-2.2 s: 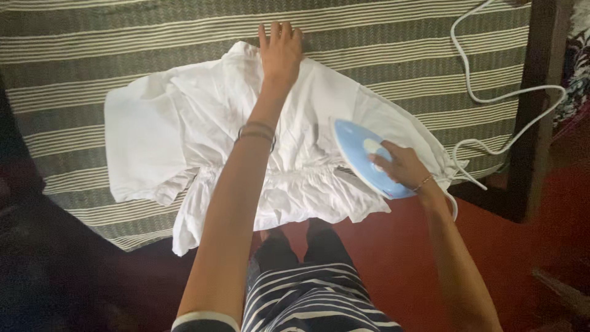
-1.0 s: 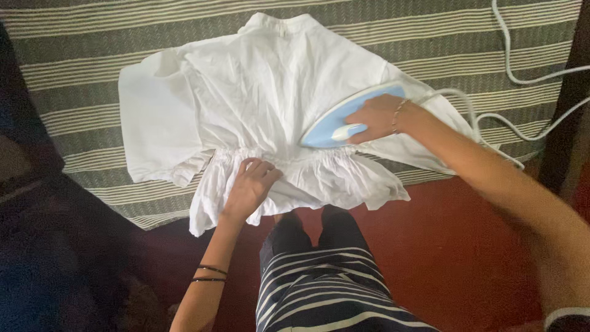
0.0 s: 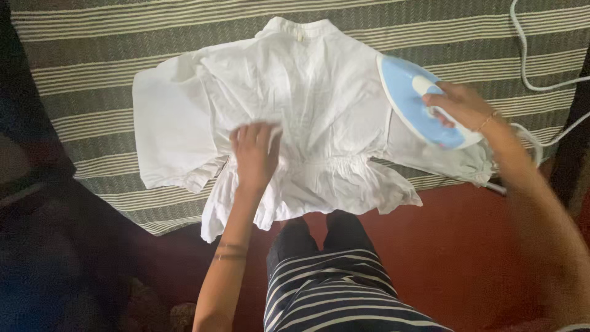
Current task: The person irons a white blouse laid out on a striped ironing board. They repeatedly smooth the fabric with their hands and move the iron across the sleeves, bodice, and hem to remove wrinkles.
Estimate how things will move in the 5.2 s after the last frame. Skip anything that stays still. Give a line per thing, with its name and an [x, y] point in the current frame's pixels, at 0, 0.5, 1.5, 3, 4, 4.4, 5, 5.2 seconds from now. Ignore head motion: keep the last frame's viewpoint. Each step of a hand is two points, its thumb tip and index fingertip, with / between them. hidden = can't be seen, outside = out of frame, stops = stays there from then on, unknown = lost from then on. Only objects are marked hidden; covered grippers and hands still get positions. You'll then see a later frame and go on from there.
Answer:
blue and white iron: [424, 103] [353, 125] [333, 97] [391, 114] [353, 102] [326, 93] [311, 81] [309, 85]
left hand: [282, 137]/[278, 125] [307, 13]/[309, 4] [293, 170]/[283, 160] [285, 181]/[281, 172] [246, 140]/[231, 136] [223, 150]/[219, 154] [255, 144]/[241, 139] [257, 146]/[244, 140]
right hand: [425, 100]/[427, 94] [362, 113]/[358, 124] [336, 79]/[338, 89] [409, 90]/[400, 106] [346, 92]/[356, 88] [328, 70]/[332, 84] [312, 56]/[316, 73] [307, 62]/[315, 76]

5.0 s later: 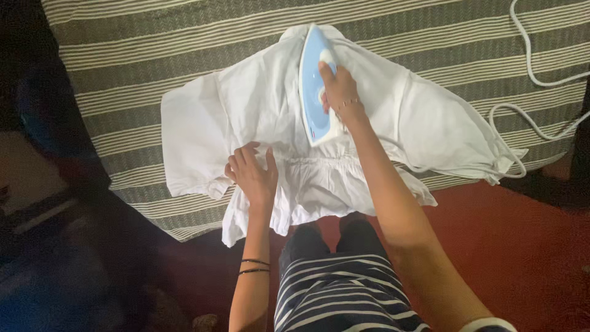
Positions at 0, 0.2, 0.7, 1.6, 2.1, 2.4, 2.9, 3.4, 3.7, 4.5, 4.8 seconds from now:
blue and white iron: [320, 88] [318, 91] [334, 97] [517, 115] [363, 143] [348, 146] [328, 129] [329, 119] [330, 109] [313, 146] [322, 145]
left hand: [269, 150]/[256, 145] [272, 151]/[259, 146] [324, 187]/[309, 170] [396, 163]/[403, 153] [292, 161]/[294, 156] [298, 49]/[287, 34] [241, 85]/[230, 77] [251, 117]/[241, 108] [269, 177]/[258, 157] [229, 109]/[189, 95] [200, 94]/[188, 91]
right hand: [320, 64]/[324, 80] [315, 70]/[323, 83] [328, 77]/[341, 88] [560, 108]/[532, 126] [369, 131]/[367, 138] [344, 148]/[348, 140] [326, 141]/[328, 127] [322, 127]/[327, 114] [323, 114]/[328, 99] [316, 135]/[322, 146] [315, 155]/[324, 146]

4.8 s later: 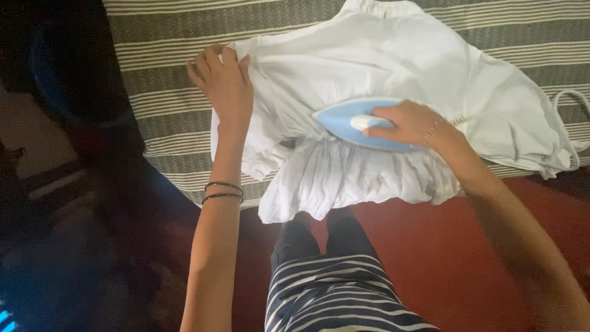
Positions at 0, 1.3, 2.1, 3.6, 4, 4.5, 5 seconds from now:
blue and white iron: [373, 124] [310, 94] [350, 85] [341, 76] [335, 72] [297, 64] [289, 74]
left hand: [245, 59]/[233, 54] [290, 174]/[282, 167] [285, 183]/[275, 171] [291, 49]/[272, 47] [280, 60]/[263, 57] [236, 48]/[223, 42] [284, 144]/[263, 141]
right hand: [367, 134]/[374, 126] [302, 95]/[315, 85] [341, 75]/[352, 76] [340, 66]/[348, 70] [331, 60]/[339, 66] [283, 53]/[298, 62] [276, 66]/[290, 69]

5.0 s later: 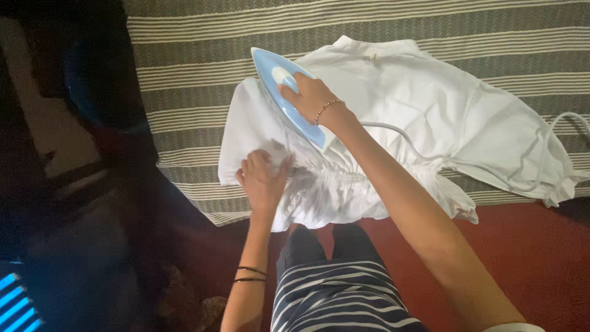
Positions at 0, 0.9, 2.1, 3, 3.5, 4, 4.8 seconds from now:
blue and white iron: [293, 97] [306, 129] [342, 114] [388, 102] [415, 112] [461, 122] outside
white blouse: [364, 136] [367, 138] [359, 137] [359, 140] [356, 137] [357, 138] [363, 101]
left hand: [287, 161]/[267, 157] [262, 173]/[257, 175] [317, 187]/[317, 182] [319, 195]/[318, 192] [327, 189]/[326, 184] [375, 177]/[379, 156] unknown
right hand: [281, 90]/[295, 91] [300, 129]/[311, 120] [334, 105]/[346, 102] [381, 88]/[392, 96] [410, 93]/[414, 97] [463, 99]/[462, 109] outside

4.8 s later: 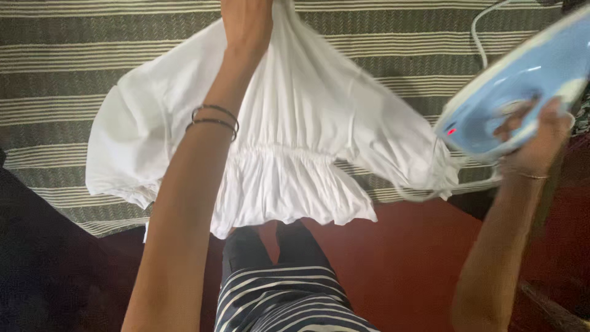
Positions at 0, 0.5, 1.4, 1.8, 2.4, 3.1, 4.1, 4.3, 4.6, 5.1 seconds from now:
blue and white iron: [516, 97] [569, 145] [523, 168] [575, 76] [572, 56] [581, 63] stops
white blouse: [254, 95] [252, 63] [250, 74] [250, 74] [250, 74] [245, 77] outside [306, 39] [297, 101] [288, 101]
right hand: [552, 102]/[528, 101] [573, 164]/[559, 158] [485, 165]/[493, 151] [492, 90]/[517, 81] [479, 81]/[504, 65] [352, 122]/[361, 114] outside [501, 65]/[498, 43] [413, 114]/[414, 107] outside

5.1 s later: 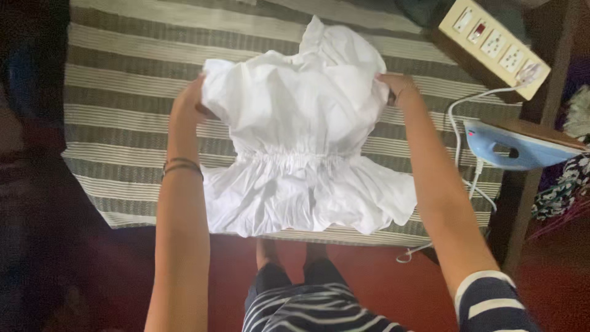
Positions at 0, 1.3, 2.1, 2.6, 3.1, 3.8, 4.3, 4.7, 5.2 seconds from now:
blue and white iron: [516, 148] [516, 148] [516, 148] [516, 148] [516, 148] [516, 148] [516, 148] [530, 147] [444, 208]
white blouse: [295, 140] [297, 89] [293, 91] [295, 102] [290, 102] [289, 112] stops
left hand: [203, 73]/[213, 84] [145, 153]/[146, 148] [293, 154]/[282, 136] [267, 182]/[244, 167] [281, 184]/[277, 178] [283, 202]/[276, 200] [359, 193]/[357, 178] [379, 191]/[380, 169] [344, 192]/[348, 183]
right hand: [379, 72]/[378, 76] [415, 157]/[409, 153] [410, 136]/[415, 129] [390, 171]/[392, 153] [392, 161]/[394, 157] [391, 167]/[397, 168] [468, 173]/[500, 183] [511, 149]/[523, 143] [436, 204]/[429, 198]

